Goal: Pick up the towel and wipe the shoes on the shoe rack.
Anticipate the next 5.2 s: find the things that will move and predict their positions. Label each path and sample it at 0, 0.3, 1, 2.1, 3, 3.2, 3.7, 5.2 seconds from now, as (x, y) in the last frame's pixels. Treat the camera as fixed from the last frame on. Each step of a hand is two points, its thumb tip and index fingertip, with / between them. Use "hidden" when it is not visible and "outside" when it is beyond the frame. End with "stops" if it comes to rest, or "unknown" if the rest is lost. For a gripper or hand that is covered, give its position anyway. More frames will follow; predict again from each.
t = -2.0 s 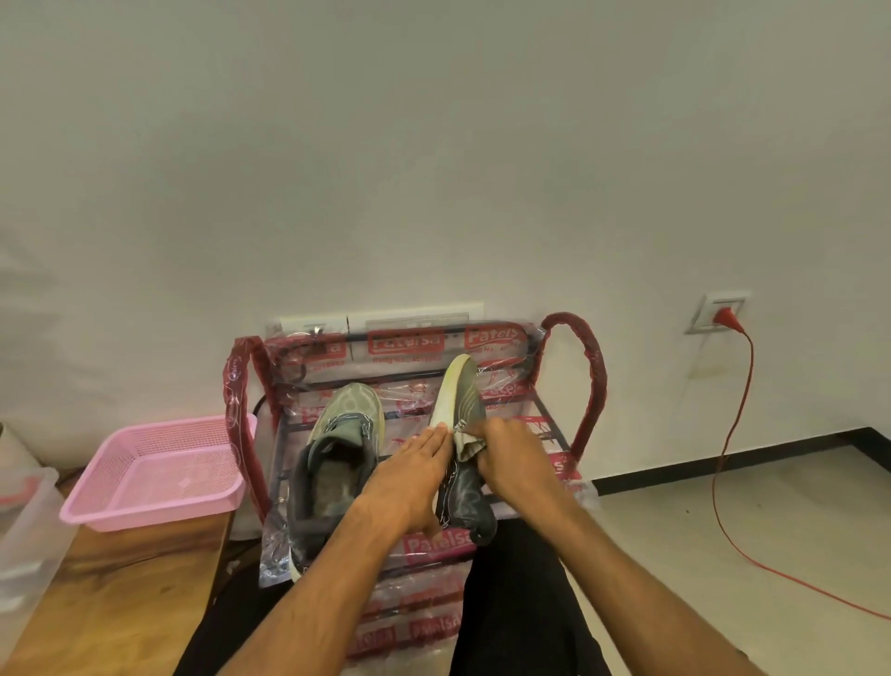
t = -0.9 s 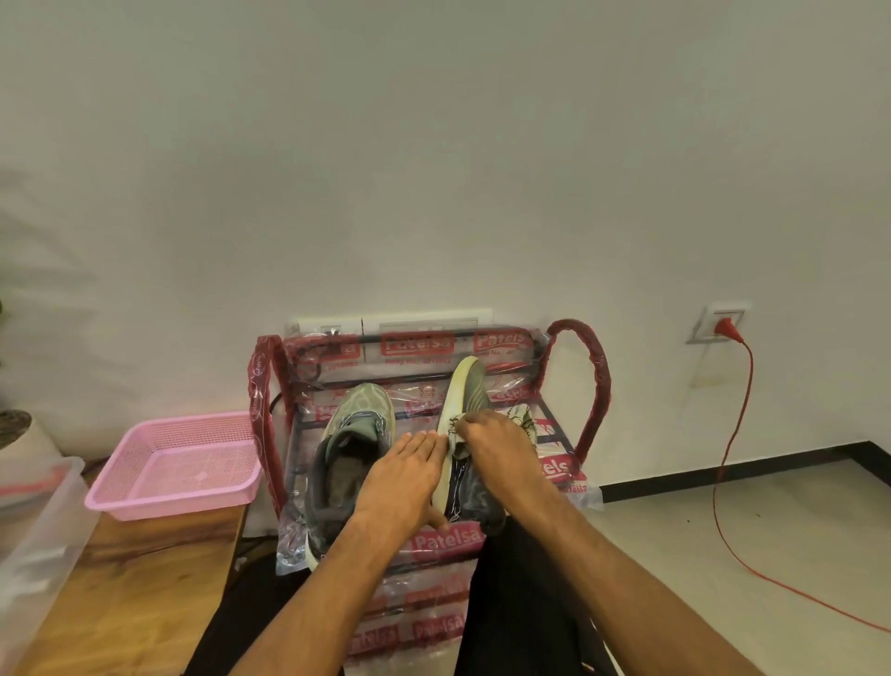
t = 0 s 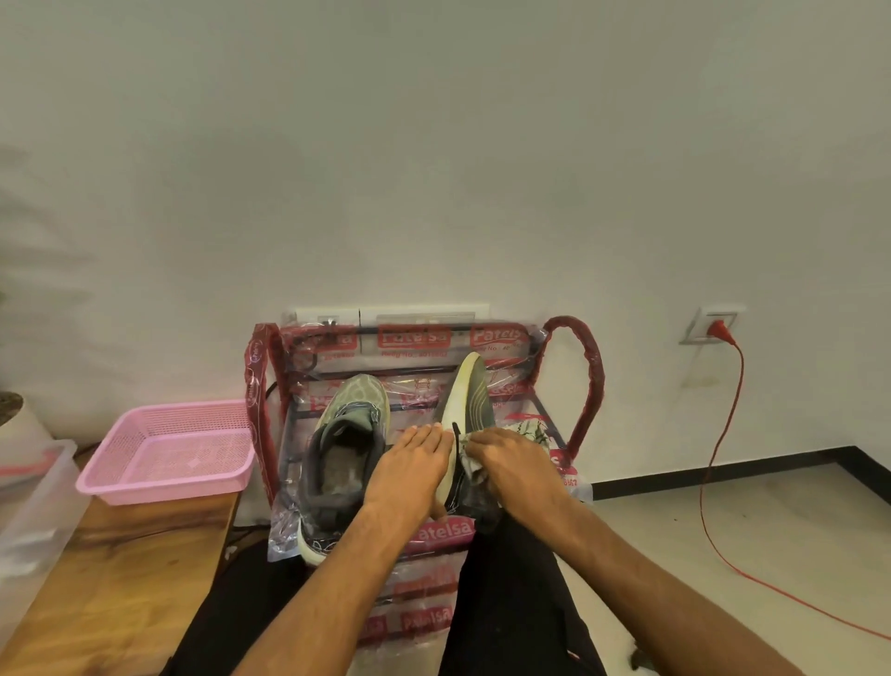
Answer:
checked cream towel: (518, 436) (521, 447) (521, 442) (517, 440) (516, 438) (513, 456) (518, 452) (464, 447)
right hand: (470, 469)/(460, 436) (467, 463)/(461, 441) (463, 476)/(456, 436) (462, 478)/(457, 436) (470, 479)/(464, 439) (468, 514)/(462, 478) (480, 521)/(472, 470) (473, 453)/(460, 432)

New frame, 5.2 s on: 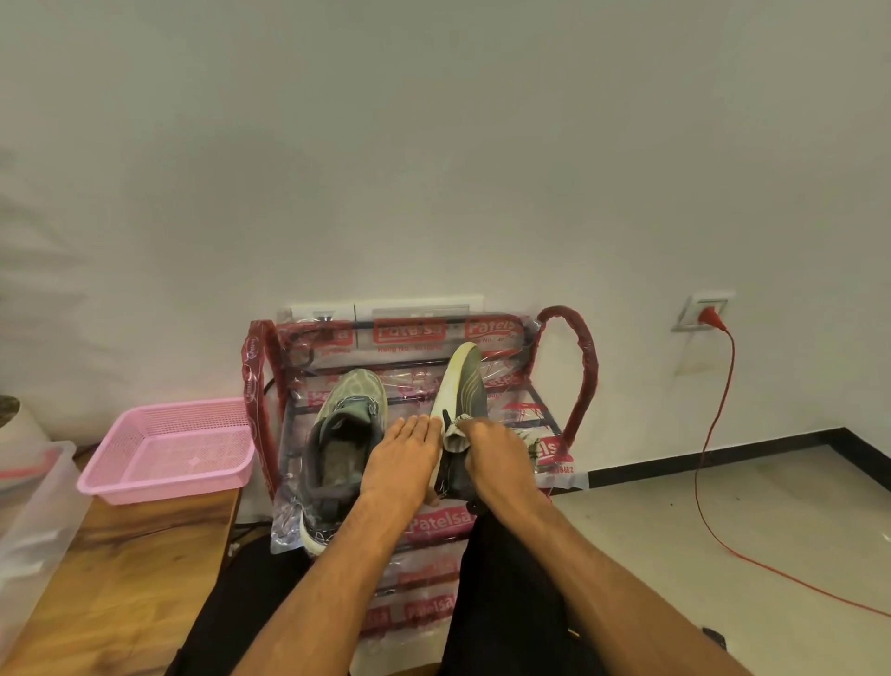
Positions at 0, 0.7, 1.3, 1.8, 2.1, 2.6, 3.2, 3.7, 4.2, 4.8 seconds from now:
checked cream towel: (462, 436) (461, 454) (458, 417) (508, 460) (458, 419) (473, 456) (504, 434) (504, 442) (502, 432) (507, 407)
right hand: (471, 442)/(458, 422) (471, 461)/(453, 454) (465, 421)/(458, 412) (510, 416)/(495, 415) (466, 421)/(453, 410) (485, 466)/(459, 443) (469, 520)/(465, 451) (456, 474)/(458, 421) (440, 452)/(438, 402) (464, 413)/(446, 371)

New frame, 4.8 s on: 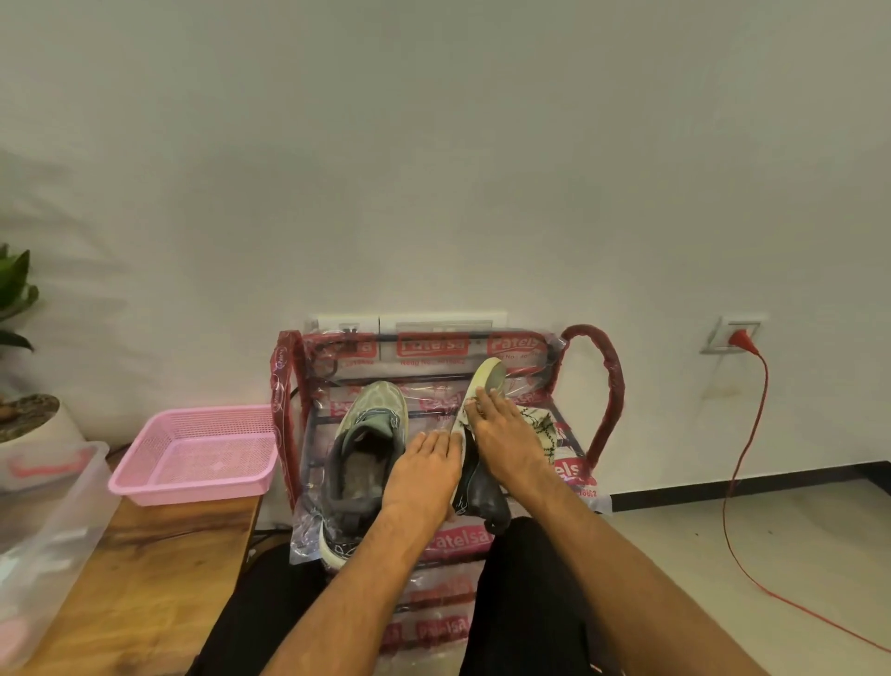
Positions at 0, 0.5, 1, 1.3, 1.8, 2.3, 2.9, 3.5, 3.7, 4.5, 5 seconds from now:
checked cream towel: (530, 426) (515, 436) (481, 412) (479, 410) (516, 393) (481, 414) (471, 424) (468, 420) (468, 413) (469, 419) (486, 372)
right hand: (486, 431)/(469, 387) (500, 391)/(495, 377) (478, 437)/(468, 394) (486, 428)/(478, 386) (521, 371)/(503, 371) (492, 384)/(489, 377) (453, 464)/(464, 403) (475, 438)/(466, 413) (481, 427)/(469, 388) (488, 437)/(468, 412) (505, 396)/(494, 355)

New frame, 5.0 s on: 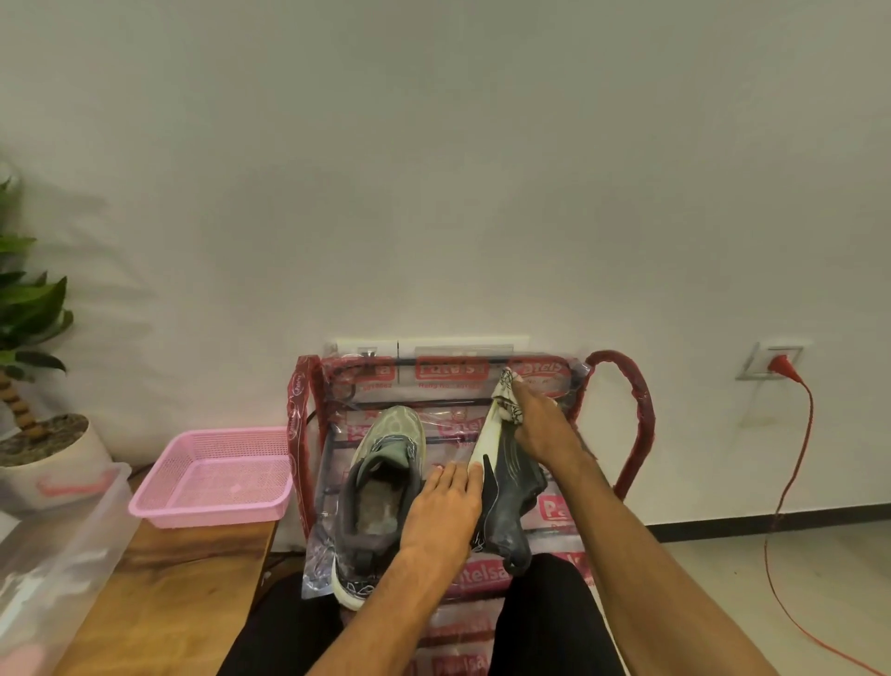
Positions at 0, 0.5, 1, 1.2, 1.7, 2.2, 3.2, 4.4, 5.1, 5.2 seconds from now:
checked cream towel: (507, 399) (485, 455) (486, 465) (490, 454) (508, 437) (505, 486) (513, 484) (551, 489) (581, 407) (578, 401)
grey and black sneaker: (503, 475) (505, 482) (502, 477) (502, 478) (501, 474) (500, 474) (504, 470) (510, 474) (526, 445) (527, 441)
left hand: (458, 525)/(478, 448) (466, 531)/(477, 451) (468, 530)/(472, 454) (465, 528)/(473, 446) (463, 523)/(476, 447) (466, 529)/(471, 444) (463, 527)/(473, 446) (463, 510)/(488, 451) (550, 493)/(499, 414) (552, 488)/(499, 413)
right hand: (526, 425)/(515, 380) (503, 467)/(479, 449) (503, 482)/(486, 451) (505, 481)/(495, 441) (520, 461)/(514, 424) (515, 503)/(509, 505) (516, 522)/(497, 465) (560, 499)/(546, 481) (603, 444)/(576, 390) (592, 435)/(567, 388)

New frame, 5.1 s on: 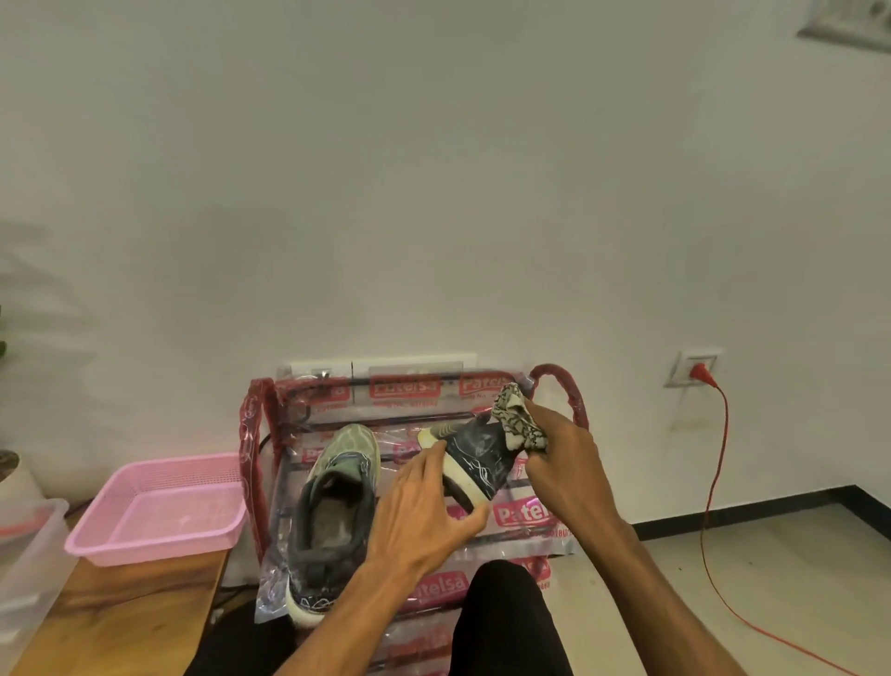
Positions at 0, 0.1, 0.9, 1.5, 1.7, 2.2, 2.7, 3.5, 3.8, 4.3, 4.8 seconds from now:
checked cream towel: (517, 417) (514, 411) (494, 397) (512, 390) (508, 407) (553, 397) (511, 403) (506, 410) (506, 400) (495, 414) (502, 408)
grey and black sneaker: (469, 454) (470, 450) (442, 425) (440, 435) (440, 441) (457, 444) (466, 425) (463, 431) stops
left hand: (491, 496)/(445, 426) (493, 492)/(444, 426) (469, 465)/(407, 413) (495, 489)/(472, 426) (490, 510)/(478, 444) (498, 511)/(480, 443) (497, 480)/(479, 424) (503, 483)/(479, 432) (502, 491)/(477, 437) (491, 493)/(465, 441) (491, 493)/(461, 440)
right hand: (537, 449)/(512, 401) (527, 442)/(504, 400) (496, 418)/(491, 378) (505, 436)/(494, 391) (514, 459)/(494, 412) (547, 440)/(540, 390) (509, 454)/(508, 395) (495, 454)/(490, 407) (499, 439)/(490, 400) (499, 450)/(482, 416) (507, 455)/(497, 400)

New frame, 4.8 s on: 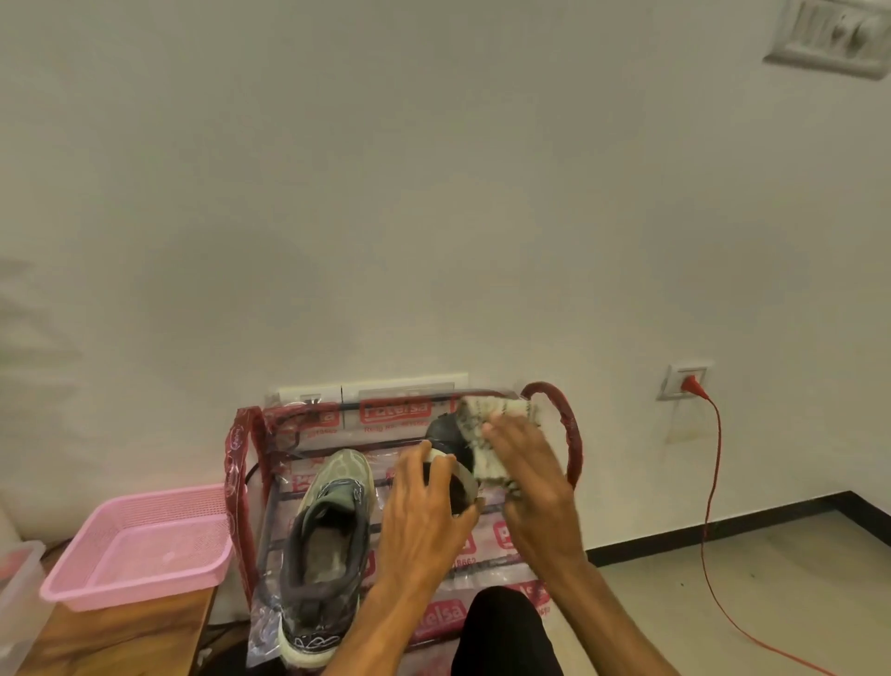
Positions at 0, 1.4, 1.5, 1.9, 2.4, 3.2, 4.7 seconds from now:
checked cream towel: (493, 431) (487, 450) (495, 451) (471, 436) (447, 431) (487, 442) (464, 457)
grey and black sneaker: (450, 454) (440, 461) (445, 460) (449, 470) (441, 472) (440, 440) (433, 441)
left hand: (484, 519)/(452, 465) (475, 513)/(444, 464) (477, 513)/(449, 461) (475, 496)/(445, 450) (473, 500)/(432, 468) (473, 484)/(432, 442) (455, 479)/(431, 461)
right hand: (499, 479)/(487, 423) (497, 488)/(470, 454) (505, 497)/(476, 459) (469, 488)/(450, 443) (447, 471)/(425, 447) (503, 486)/(494, 419) (476, 498)/(459, 441)

